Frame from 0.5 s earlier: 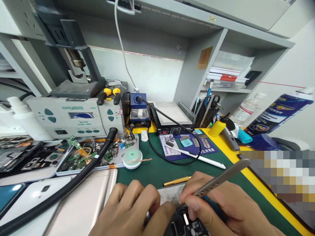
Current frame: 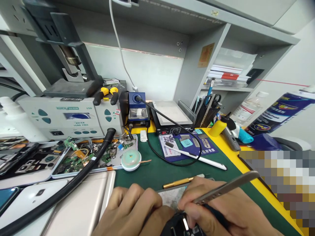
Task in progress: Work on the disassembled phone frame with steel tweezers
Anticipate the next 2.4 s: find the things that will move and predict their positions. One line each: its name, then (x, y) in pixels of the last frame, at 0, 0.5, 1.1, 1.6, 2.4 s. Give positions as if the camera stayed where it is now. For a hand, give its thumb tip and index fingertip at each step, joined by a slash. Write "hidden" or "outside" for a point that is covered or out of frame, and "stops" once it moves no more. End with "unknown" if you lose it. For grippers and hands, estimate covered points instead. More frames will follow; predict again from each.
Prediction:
steel tweezers: (221, 190) (215, 189) (212, 185) (217, 194) (214, 198)
right hand: (187, 205)/(182, 213) (186, 203)/(189, 228) (188, 206)/(193, 231) (190, 211)/(191, 235) (187, 221)/outside

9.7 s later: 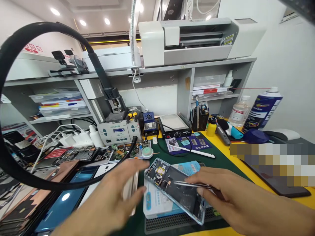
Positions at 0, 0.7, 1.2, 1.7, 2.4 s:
steel tweezers: (193, 186) (192, 189) (196, 186) (199, 183) (203, 182)
disassembled phone frame: (176, 189) (177, 190) (175, 186) (174, 182) (177, 182)
round green and white solder wick spool: (147, 153) (147, 153) (147, 153) (153, 158) (159, 149)
left hand: (148, 190)/(151, 167) (152, 188)/(162, 183) unknown
right hand: (199, 192)/(187, 185) (191, 189)/(193, 203) unknown

